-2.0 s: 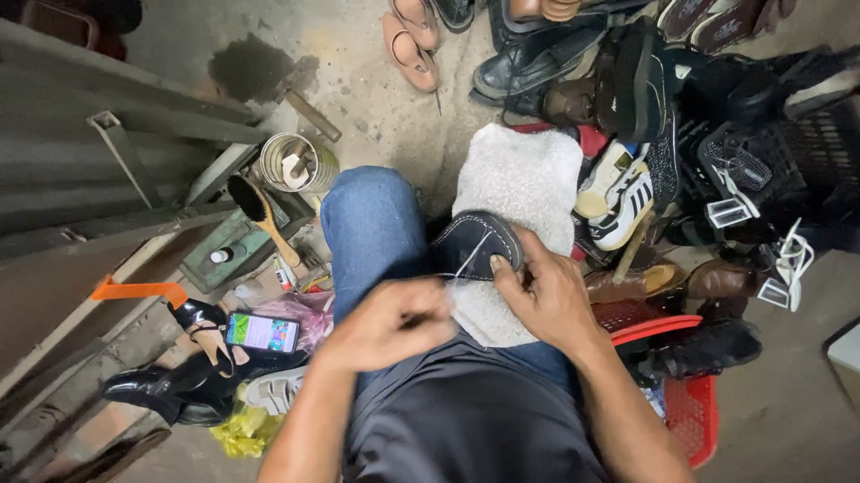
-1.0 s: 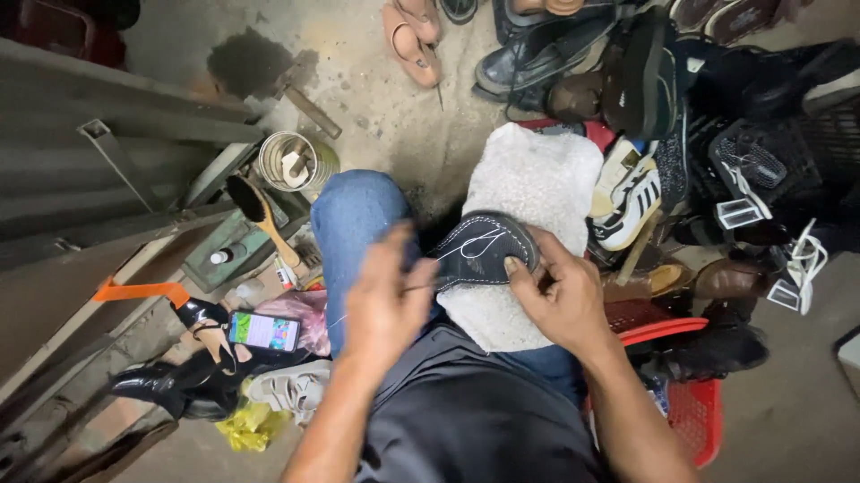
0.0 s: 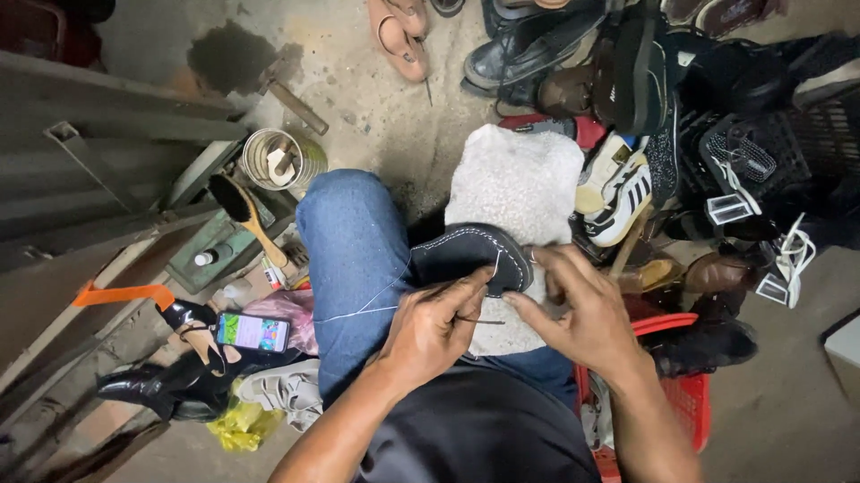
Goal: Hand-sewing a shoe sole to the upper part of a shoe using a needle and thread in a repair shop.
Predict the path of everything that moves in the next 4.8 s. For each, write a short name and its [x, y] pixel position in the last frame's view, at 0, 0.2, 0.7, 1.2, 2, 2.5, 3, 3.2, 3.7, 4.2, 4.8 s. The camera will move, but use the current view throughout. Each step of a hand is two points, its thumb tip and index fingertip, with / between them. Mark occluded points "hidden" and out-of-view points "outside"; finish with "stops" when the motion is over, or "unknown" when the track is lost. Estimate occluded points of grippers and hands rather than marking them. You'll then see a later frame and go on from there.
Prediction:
black shoe sole with white stitching: [470, 259] [469, 258] [505, 258] [503, 255] [490, 262] [459, 270] [421, 284] stops
stitching awl: [468, 321] [471, 312] [489, 282] [512, 246] hidden hidden [403, 278] [398, 282] [397, 268] [383, 267] [348, 276]
white sewing thread: [370, 309] [364, 309] [374, 304] [366, 300] hidden hidden [395, 302] [455, 318] [443, 268] [434, 263] [371, 271]
left hand: [479, 292]/[494, 270] [479, 290]/[497, 269] [470, 304]/[484, 271] [482, 280]/[516, 257] [448, 274]/[493, 256] [411, 270]/[456, 257] [375, 286]/[412, 278] [384, 287]/[401, 290] [393, 273]/[386, 286] [396, 266]/[365, 283] [364, 276]/[358, 295]
right hand: [514, 299]/[529, 258] [511, 294]/[530, 287] [553, 260]/[568, 283] [536, 262]/[556, 278] [512, 264]/[523, 252] [482, 276]/[489, 255] [460, 286]/[456, 280] [487, 327]/[472, 329] [459, 289]/[444, 249] [444, 285]/[429, 238] [476, 333]/[480, 338]

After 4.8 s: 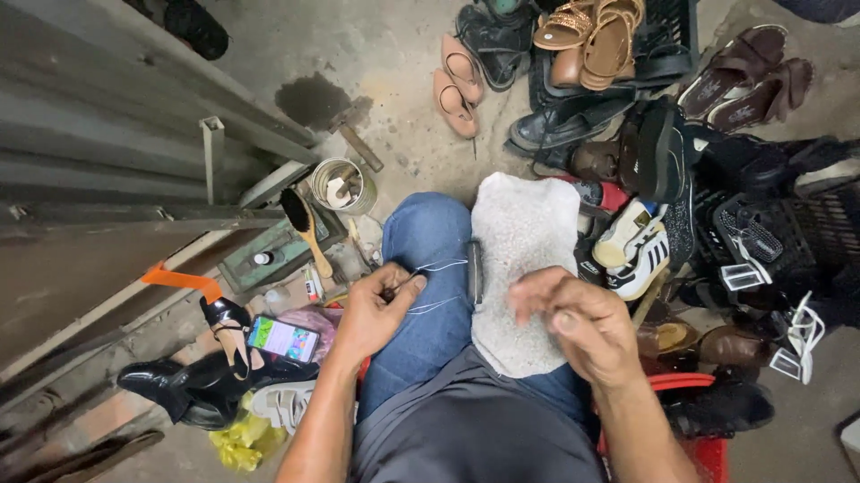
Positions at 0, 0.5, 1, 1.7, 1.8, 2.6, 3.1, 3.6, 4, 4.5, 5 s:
black shoe sole with white stitching: [474, 274] [499, 267] [523, 267] [493, 278] [498, 279] [534, 276] [522, 273] [528, 271] [537, 268] stops
stitching awl: [407, 278] [460, 297] [449, 298] [432, 300] [437, 298] [471, 287] [490, 281] [496, 276] [515, 270] [524, 276] [541, 255]
white sewing thread: [438, 267] [490, 271] [512, 251] [481, 278] [487, 279] [412, 295] [517, 258] [618, 285] [415, 305] [415, 308] [403, 311]
left hand: [422, 280]/[413, 296] [482, 295]/[488, 291] [508, 261]/[506, 253] [469, 295]/[468, 293] [473, 308]/[473, 306] [241, 328]/[218, 317] [507, 287]/[494, 265] [509, 280]/[504, 271] [537, 266]/[536, 265] [544, 269]/[545, 270] [528, 285]/[542, 257]
right hand: [537, 317]/[538, 326] [506, 288]/[519, 259] [538, 280]/[541, 263] [509, 288]/[522, 296] [514, 285]/[536, 305] [581, 270]/[587, 297] [545, 287]/[567, 311] [707, 271]/[689, 304] [548, 298]/[556, 263] [548, 295]/[573, 321] [553, 288]/[564, 294]

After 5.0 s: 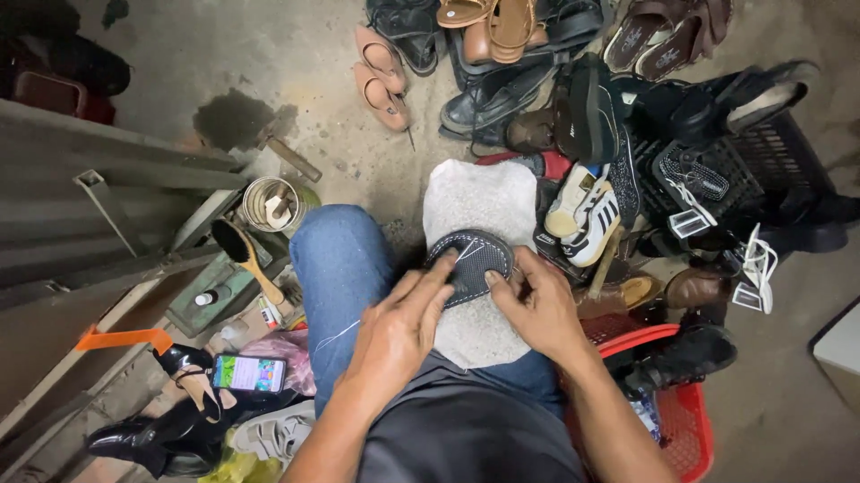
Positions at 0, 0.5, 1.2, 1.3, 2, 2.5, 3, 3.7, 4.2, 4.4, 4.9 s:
black shoe sole with white stitching: [470, 266] [469, 264] [439, 276] [433, 276] [415, 287] [415, 287] [415, 287] [415, 287] [435, 279] [440, 274] [436, 280]
stitching awl: [460, 255] [477, 260] [440, 269] [435, 271] [400, 279] [406, 277] [352, 292] [373, 303] [404, 300] hidden hidden
white sewing thread: [343, 333] [347, 327] [384, 300] [389, 296] [431, 266] [432, 315] [384, 283] [391, 291] [419, 283] [436, 267] [371, 303]
left hand: [451, 289]/[462, 257] [454, 294]/[477, 271] [415, 284]/[441, 277] [404, 285]/[432, 276] [398, 284]/[392, 301] [402, 283]/[394, 300] [391, 306]/[348, 310] [394, 304]/[384, 292] [399, 303]/[389, 331] [419, 279]/[416, 272] [291, 369]/[293, 366]
right hand: [491, 278]/[505, 282] [493, 279]/[506, 282] [443, 295]/[463, 296] [437, 297]/[454, 296] [454, 300]/[445, 288] [464, 311]/[445, 314] [443, 299]/[429, 254] [417, 329]/[427, 271] [447, 295]/[451, 253] [449, 293]/[461, 252] [441, 299]/[456, 251]

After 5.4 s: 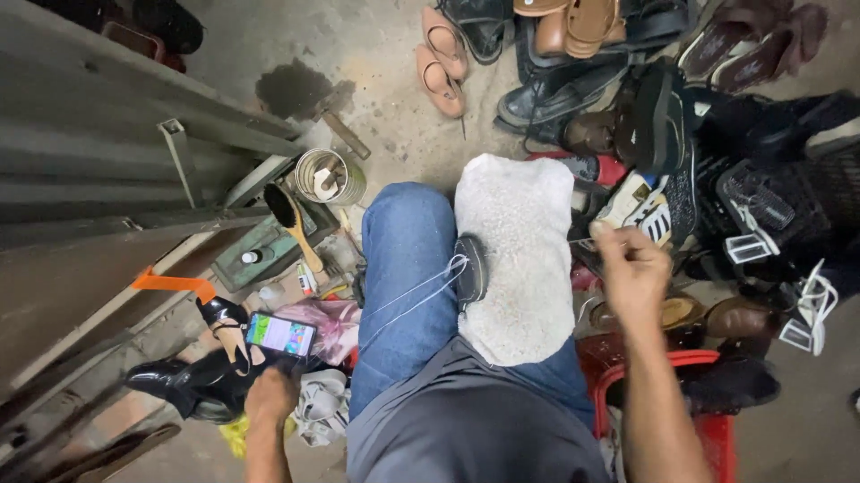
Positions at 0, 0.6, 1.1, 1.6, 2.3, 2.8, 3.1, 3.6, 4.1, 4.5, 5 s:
black shoe sole with white stitching: [470, 270] [470, 270] [464, 271] [483, 263] [484, 263] [486, 263] [486, 261] [488, 262] [492, 262] [495, 259] [504, 261]
stitching awl: hidden hidden hidden [442, 301] [442, 299] [442, 298] [447, 302] [475, 298] [492, 269] [502, 265] [517, 260]
white sewing thread: [419, 294] [438, 275] [429, 275] [427, 262] [426, 265] [429, 264] [428, 264] [430, 259] [396, 272] [394, 271] [438, 258]
left hand: [298, 368]/[288, 373] [420, 299]/[425, 285] [403, 301]/[400, 294] [453, 291]/[445, 275] [436, 308]/[450, 293] [454, 293]/[453, 277] [463, 296]/[463, 276] [455, 325]/[475, 310] [487, 279]/[495, 267] [491, 278]/[503, 266] [495, 293]/[516, 272]
right hand: [590, 235]/[592, 259] [489, 268]/[493, 268] [456, 309]/[465, 256] [490, 285]/[504, 240] [494, 283]/[507, 249] [498, 281]/[510, 250] [500, 281]/[512, 250] [508, 278]/[510, 249] [506, 283]/[517, 260] [513, 282]/[524, 280] [535, 276]/[546, 286]

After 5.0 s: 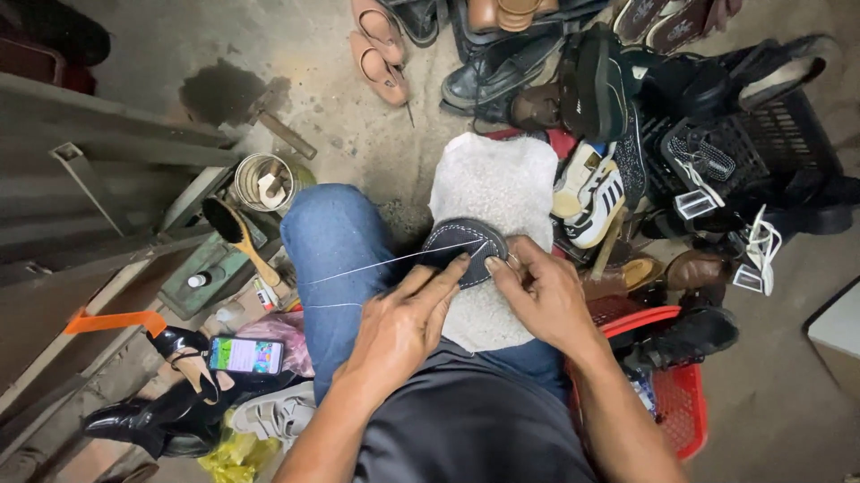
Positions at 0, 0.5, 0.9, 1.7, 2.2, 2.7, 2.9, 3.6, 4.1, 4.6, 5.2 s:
black shoe sole with white stitching: [464, 252] [464, 253] [450, 260] [422, 269] [422, 269] [422, 269] [422, 269] [432, 263] [433, 262] [428, 268] [404, 280]
stitching awl: [472, 254] [472, 254] [450, 257] [409, 264] [410, 267] [331, 293] [360, 291] [400, 314] hidden hidden [364, 303]
white sewing thread: [394, 260] [395, 260] [396, 256] [420, 254] [437, 253] [374, 277] [379, 275] [421, 282] [433, 258] [383, 283] [389, 276]
left hand: [453, 291]/[472, 266] [451, 288]/[473, 271] [420, 285]/[448, 276] [396, 277]/[404, 280] [412, 274]/[403, 283] [356, 300]/[317, 321] [376, 297]/[354, 313] [419, 307]/[415, 315] [417, 265]/[419, 262] [214, 382]/[208, 391] [373, 296]/[372, 271]
right hand: [494, 265]/[506, 273] [494, 264]/[507, 274] [468, 273]/[494, 292] [463, 249]/[456, 234] [455, 269]/[442, 251] [450, 293]/[439, 284] [473, 305]/[460, 312] [440, 287]/[447, 253] [442, 290]/[449, 251] [449, 286]/[456, 253] [451, 268]/[450, 247]

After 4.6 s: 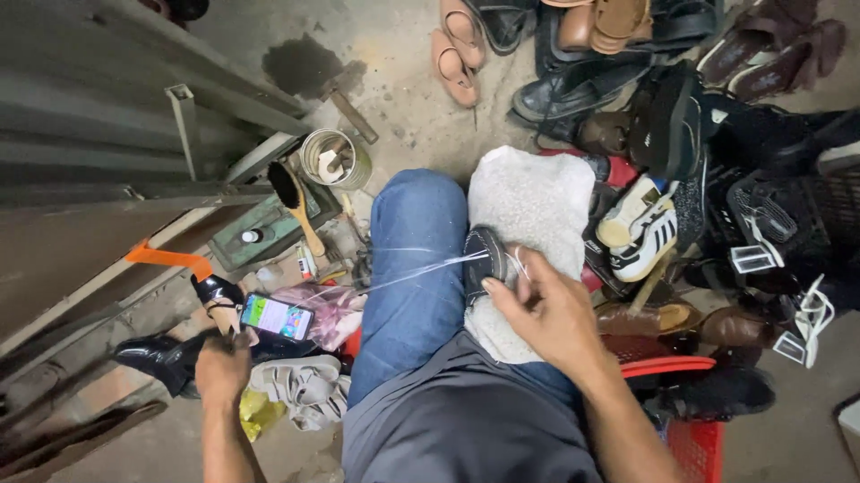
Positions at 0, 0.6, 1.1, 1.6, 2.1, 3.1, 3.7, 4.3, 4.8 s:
black shoe sole with white stitching: [484, 262] [467, 267] [467, 267] [469, 266] [490, 256] [500, 262] [529, 248] [519, 250] [508, 249]
stitching awl: hidden [417, 283] [426, 283] [434, 283] [479, 276] [471, 259] [540, 251] hidden hidden
white sewing thread: [419, 272] [447, 262] [415, 275] [456, 263] [494, 264] [491, 250] [446, 261] [494, 246] [495, 225]
left hand: [247, 332]/[239, 340] [428, 277]/[431, 254] [279, 315]/[280, 309] [441, 285]/[439, 281] [469, 283]/[479, 279] [458, 275]/[474, 256] [509, 278]/[533, 269] [487, 271]/[517, 269] [469, 252]/[501, 247]
right hand: [501, 283]/[512, 253] [510, 265]/[514, 244] [524, 278]/[542, 295] [469, 297]/[492, 246] [505, 285]/[524, 248] [522, 278]/[544, 294] [546, 269]/[558, 284] [525, 272]/[551, 293] [574, 243]/[570, 238]

